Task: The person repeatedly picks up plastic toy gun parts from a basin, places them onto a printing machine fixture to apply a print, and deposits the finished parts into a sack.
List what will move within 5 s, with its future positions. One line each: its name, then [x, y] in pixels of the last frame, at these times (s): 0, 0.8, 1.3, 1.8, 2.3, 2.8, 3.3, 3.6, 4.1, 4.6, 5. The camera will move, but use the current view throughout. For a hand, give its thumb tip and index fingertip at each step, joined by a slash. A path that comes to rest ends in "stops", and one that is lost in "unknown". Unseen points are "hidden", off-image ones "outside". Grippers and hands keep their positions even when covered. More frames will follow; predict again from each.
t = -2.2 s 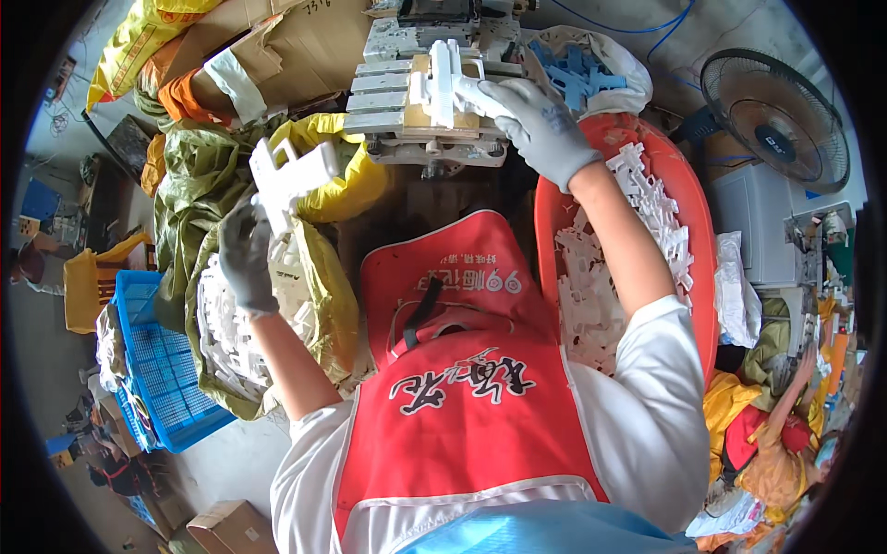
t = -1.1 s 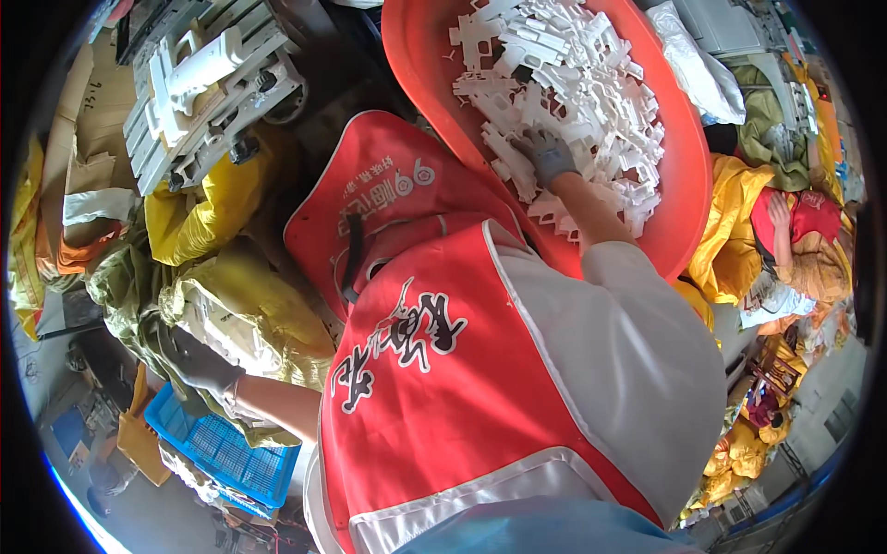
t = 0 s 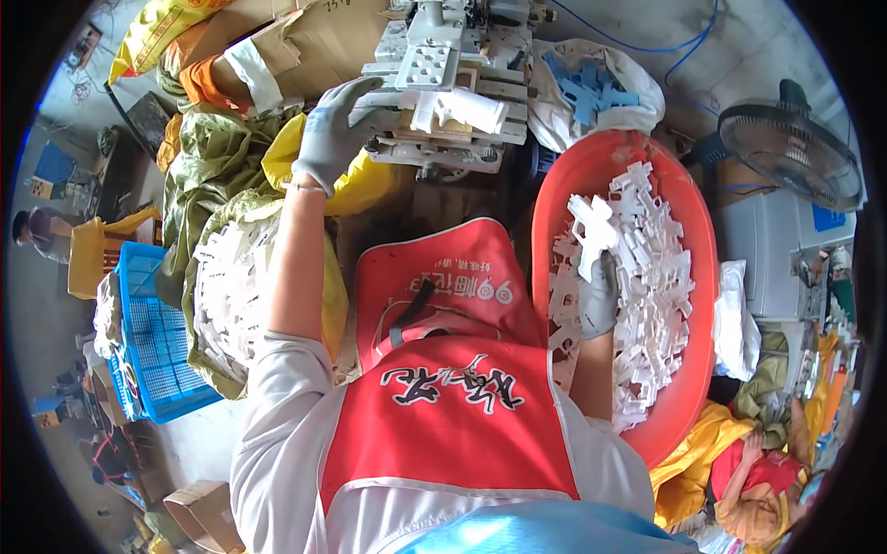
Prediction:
white plastic toy gun part: [455, 108] [419, 64] [423, 54] [338, 66] [214, 217] hidden hidden hidden hidden hidden hidden
white plastic toy gun part: [593, 231] [542, 83] [552, 105] [445, 88] [452, 102] [452, 102] [452, 102] [452, 102] [451, 99] [331, 114] [290, 161]
white plastic toy gun part: hidden hidden hidden hidden hidden hidden hidden hidden [610, 268] [482, 93] [456, 95]
left hand: [378, 113]/[374, 78] [383, 123]/[365, 91] [405, 69]/[405, 40] [309, 84]/[306, 69] [202, 256]/[188, 242] [230, 262]/[228, 245] [266, 246]/[270, 227] [291, 219]/[296, 201] [401, 104]/[407, 76] [299, 153]/[294, 133] [266, 205]/[260, 187]
right hand: [601, 258]/[599, 238] [556, 127]/[559, 103] [568, 150]/[574, 125] [491, 121]/[486, 86] [556, 168]/[557, 139] [614, 296]/[619, 293] [584, 279]/[581, 264] [583, 301]/[589, 302] [623, 287]/[603, 281] [511, 120]/[509, 83] [491, 119]/[472, 88]

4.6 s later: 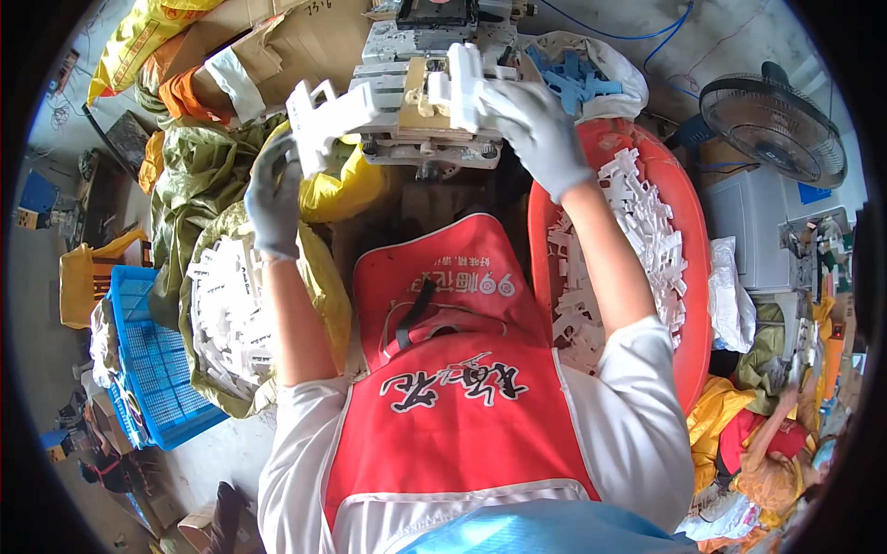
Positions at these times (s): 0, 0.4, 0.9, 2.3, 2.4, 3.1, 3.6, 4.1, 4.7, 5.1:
white plastic toy gun part: [327, 119] [285, 169] hidden hidden hidden hidden hidden hidden hidden hidden
white plastic toy gun part: [468, 90] [442, 93] [404, 84] [441, 97] [442, 96] [287, 172] hidden hidden hidden hidden
white plastic toy gun part: hidden hidden hidden [601, 221] [603, 220] [439, 91] [447, 100] stops
left hand: [293, 160]/[287, 141] [262, 217]/[253, 198] [196, 310]/[189, 300] [393, 105]/[395, 76] [395, 107]/[396, 77] [261, 215]/[251, 200] [194, 300]/[185, 287] [239, 234]/[237, 222] [247, 245]/[243, 227] [314, 169]/[313, 150]
right hand: [508, 116]/[504, 80] [487, 116]/[467, 86] [590, 269]/[596, 257] [604, 242]/[602, 231] [606, 239]/[604, 227] [481, 121]/[466, 88] [594, 225]/[596, 212] [567, 306]/[576, 282] [579, 295]/[589, 276] [586, 292]/[585, 281]

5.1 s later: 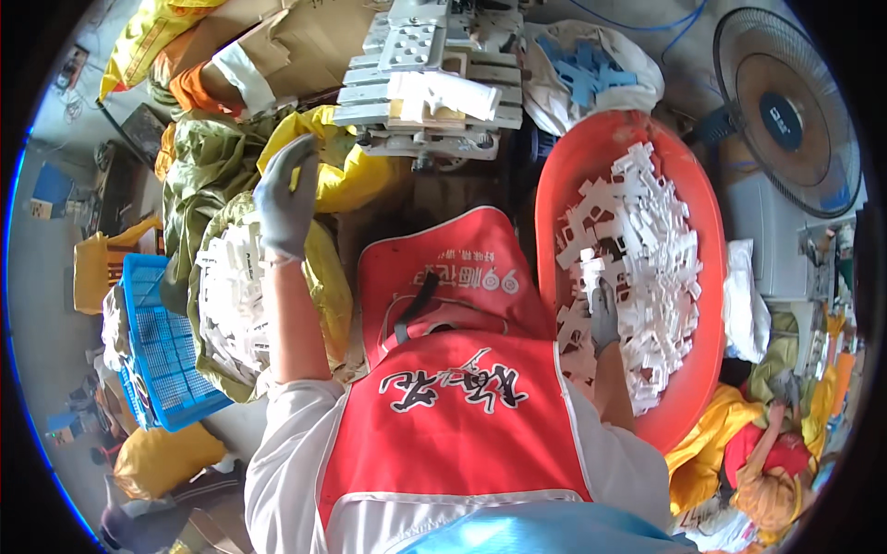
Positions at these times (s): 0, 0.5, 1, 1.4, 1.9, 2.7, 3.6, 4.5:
white plastic toy gun part: [441, 94] [442, 84] [311, 122] [282, 178] hidden hidden hidden hidden
white plastic toy gun part: [592, 270] [602, 197] [464, 76] [488, 73] [402, 83] [402, 83] [450, 86] [266, 186]
white plastic toy gun part: hidden hidden hidden hidden hidden [575, 246] [598, 187] [445, 83]
left hand: [312, 157]/[311, 138] [394, 91]/[398, 67] [283, 162]/[277, 148] [268, 226]/[260, 209] [216, 283]/[209, 272] [283, 212]/[284, 197] [394, 92]/[398, 63] [250, 233]/[241, 219]
right hand: [596, 290]/[596, 278] [614, 233]/[611, 211] [496, 104]/[483, 68] [506, 111]/[495, 80] [643, 258]/[646, 253] [578, 277]/[593, 265] [611, 217]/[603, 196] [505, 109]/[499, 78]

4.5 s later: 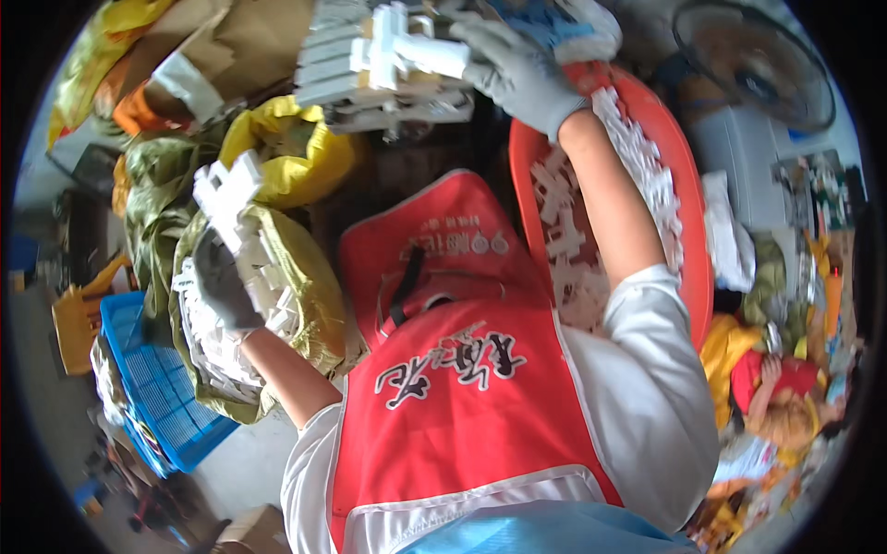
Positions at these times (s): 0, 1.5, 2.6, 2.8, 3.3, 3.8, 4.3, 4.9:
white plastic toy gun part: [402, 50] [402, 55] [323, 72] [234, 171] [196, 289] hidden hidden hidden
white plastic toy gun part: hidden [554, 204] [486, 42] [397, 41] [409, 55] stops
left hand: [221, 248]/[208, 235] [265, 170]/[259, 150] [287, 122]/[267, 100] [223, 226]/[205, 212] [208, 329]/[193, 326] [182, 328]/[175, 325] [212, 223]/[203, 209] [295, 109]/[292, 89]
right hand: [472, 67]/[463, 36] [554, 227]/[567, 213] [520, 81]/[517, 46] [455, 61]/[432, 31] [514, 79]/[509, 50] [600, 219]/[600, 215] [563, 210]/[565, 197] [590, 263]/[586, 240]

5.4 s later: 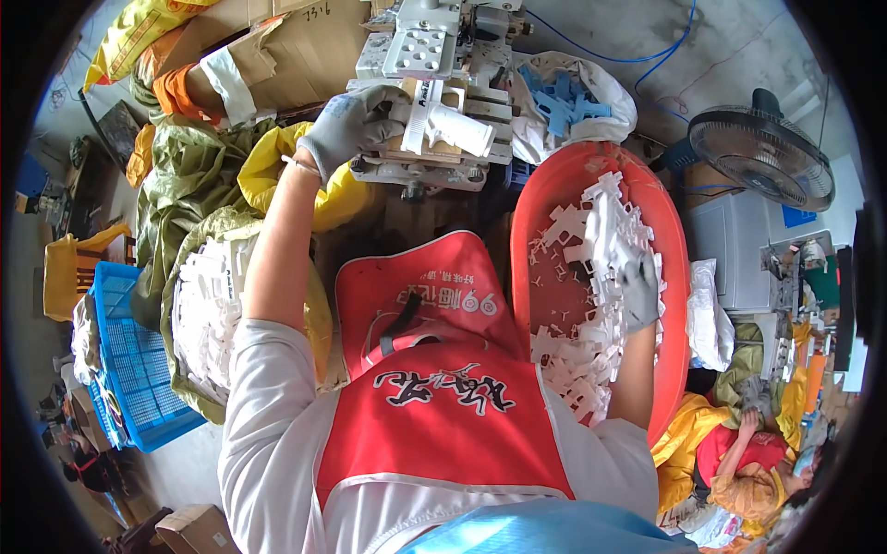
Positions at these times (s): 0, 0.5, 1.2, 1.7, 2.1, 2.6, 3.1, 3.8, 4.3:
white plastic toy gun part: [443, 120] [320, 111] [248, 193] hidden hidden hidden hidden hidden hidden
white plastic toy gun part: [610, 235] [454, 104] [432, 116] [450, 121] [450, 121] [450, 121] [450, 121] [447, 111] [270, 149]
white plastic toy gun part: hidden hidden hidden hidden hidden hidden hidden [600, 231] [440, 112]
left hand: [396, 124]/[403, 94] [289, 152]/[281, 134] [229, 241]/[219, 223] [163, 303]/[151, 295] [200, 245]/[186, 227] [202, 250]/[190, 232] [288, 213]/[287, 196] [396, 122]/[397, 95] [245, 189]/[236, 172]
right hand: [629, 262]/[631, 247] [496, 123]/[498, 104] [463, 135]/[467, 113] [565, 273]/[574, 262] [602, 334]/[618, 340] [606, 310]/[622, 322] [577, 311]/[598, 294] [600, 256]/[603, 238] [475, 140]/[462, 107]

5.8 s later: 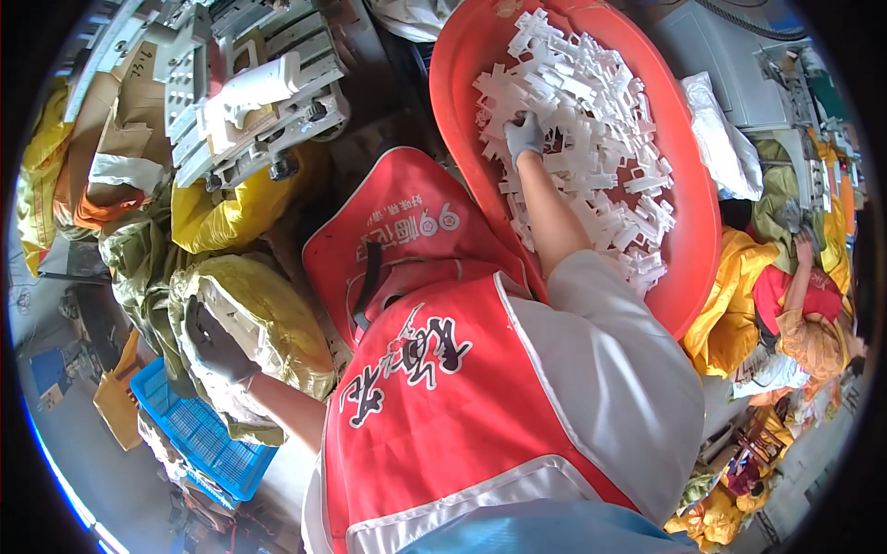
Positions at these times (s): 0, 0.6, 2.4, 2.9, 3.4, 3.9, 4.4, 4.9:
white plastic toy gun part: hidden [490, 106] [248, 88] [248, 88] [248, 88] [249, 84] [173, 190] [178, 277]
white plastic toy gun part: hidden hidden hidden hidden hidden [526, 97] [238, 72] [235, 96]
left hand: [199, 311]/[191, 300] [197, 256]/[187, 243] [185, 376]/[174, 371] [189, 317]/[180, 306] [191, 250]/[179, 236] [212, 131]/[199, 97] [178, 239]/[158, 228] [195, 319]/[182, 311]
right hand: [506, 120]/[518, 114] [494, 140]/[500, 122] [533, 116]/[538, 111] [503, 118]/[492, 94] [540, 159]/[542, 136] [547, 129]/[537, 115] [316, 63]/[279, 37] [312, 75]/[276, 35]

